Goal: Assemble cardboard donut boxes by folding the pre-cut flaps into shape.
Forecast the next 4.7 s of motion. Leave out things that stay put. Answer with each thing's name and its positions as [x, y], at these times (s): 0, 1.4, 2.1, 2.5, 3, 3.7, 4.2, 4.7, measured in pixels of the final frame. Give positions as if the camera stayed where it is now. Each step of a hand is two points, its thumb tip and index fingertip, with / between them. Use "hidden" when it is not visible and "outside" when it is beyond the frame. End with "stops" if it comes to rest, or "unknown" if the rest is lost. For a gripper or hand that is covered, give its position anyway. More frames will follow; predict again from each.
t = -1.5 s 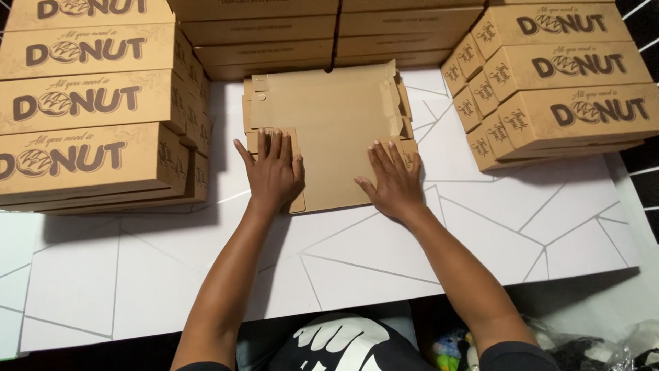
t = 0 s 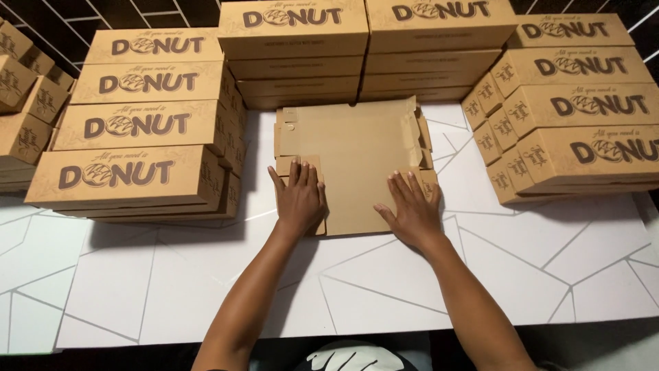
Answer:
left hand: [320, 183]/[312, 167] [306, 159]/[284, 137] [292, 121]/[274, 125] [303, 117]/[290, 130] [311, 149]/[306, 139] [310, 149]/[304, 134] stops

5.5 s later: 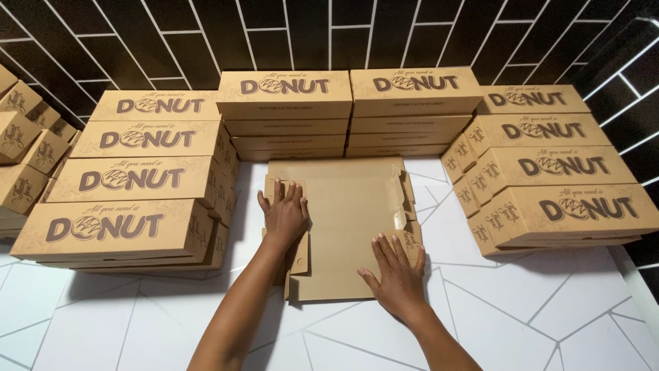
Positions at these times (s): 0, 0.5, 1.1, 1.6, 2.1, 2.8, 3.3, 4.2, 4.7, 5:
left hand: [302, 199]/[299, 187] [302, 206]/[299, 196] [297, 188]/[295, 173] [302, 187]/[298, 169] [304, 190]/[301, 185] [298, 197]/[304, 192] [327, 252]/[318, 228] [324, 248]/[318, 226] stops
right hand: [361, 271]/[374, 241] [360, 270]/[374, 240] [360, 270]/[373, 239] [360, 270]/[374, 240] [360, 269]/[373, 240] [361, 269]/[374, 239] [395, 255]/[392, 240] [378, 274]/[385, 251] [381, 257]/[386, 238] [380, 257]/[385, 236]

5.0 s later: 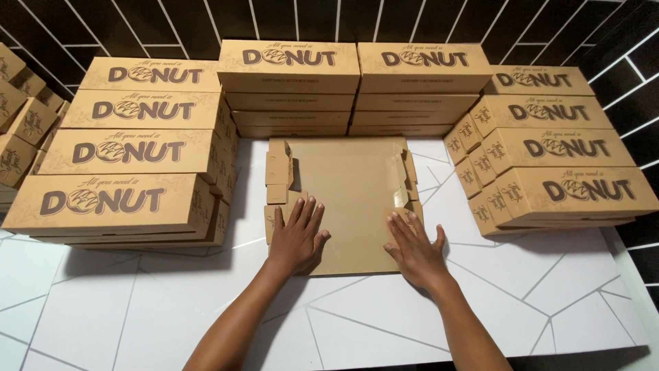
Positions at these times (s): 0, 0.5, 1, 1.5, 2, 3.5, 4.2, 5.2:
unfolded cardboard donut box: [344, 205] [344, 191] [345, 190] [343, 187] [343, 189] [343, 181] stops
left hand: [329, 229]/[322, 207] [326, 210]/[320, 191] [325, 209]/[321, 191] [327, 208]/[319, 191] [329, 228]/[330, 216] [294, 220]/[295, 205] [315, 244]/[317, 230] [327, 238]/[328, 230]
right hand: [385, 242]/[389, 221] [382, 221]/[386, 204] [384, 231]/[391, 213] [379, 227]/[384, 206] [389, 250]/[392, 223] [404, 219]/[400, 205] [387, 238]/[386, 226] [388, 240]/[383, 227]

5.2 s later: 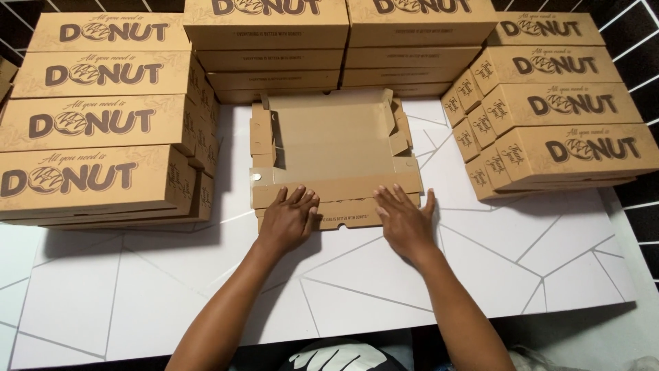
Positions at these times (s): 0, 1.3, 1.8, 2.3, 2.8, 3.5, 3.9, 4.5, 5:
left hand: [317, 208]/[318, 200] [338, 200]/[336, 189] [332, 201]/[332, 189] [324, 201]/[327, 191] [314, 203]/[316, 192] [331, 203]/[333, 192] [320, 208]/[321, 196] [325, 213]/[326, 200] [319, 212]/[321, 201]
right hand: [380, 208]/[375, 195] [348, 203]/[341, 192] [353, 201]/[344, 190] [353, 204]/[344, 193] [359, 202]/[353, 191] [344, 206]/[337, 193] [350, 209]/[348, 196] [344, 214]/[342, 202] [345, 210]/[342, 197]

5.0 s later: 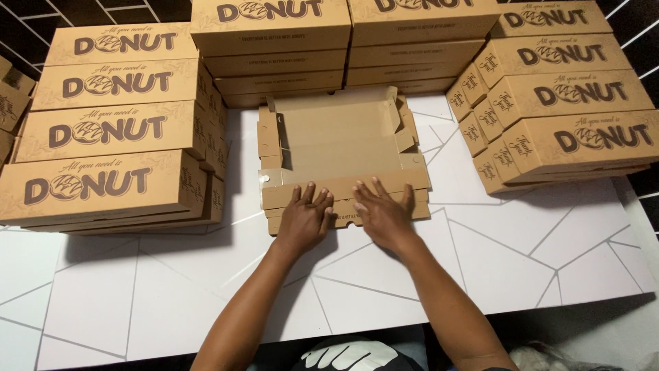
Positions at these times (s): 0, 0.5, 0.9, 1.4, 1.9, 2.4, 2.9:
left hand: [331, 207]/[333, 196] [320, 206]/[322, 197] [303, 213]/[306, 202] [284, 215]/[280, 183] [275, 212]/[281, 189] [298, 225]/[294, 208] [357, 206]/[357, 195]
right hand: [357, 204]/[354, 192] [370, 205]/[367, 194] [395, 202]/[391, 191] [408, 196]/[407, 173] [413, 197]/[409, 173] [431, 194]/[421, 180] [426, 190]/[424, 166]

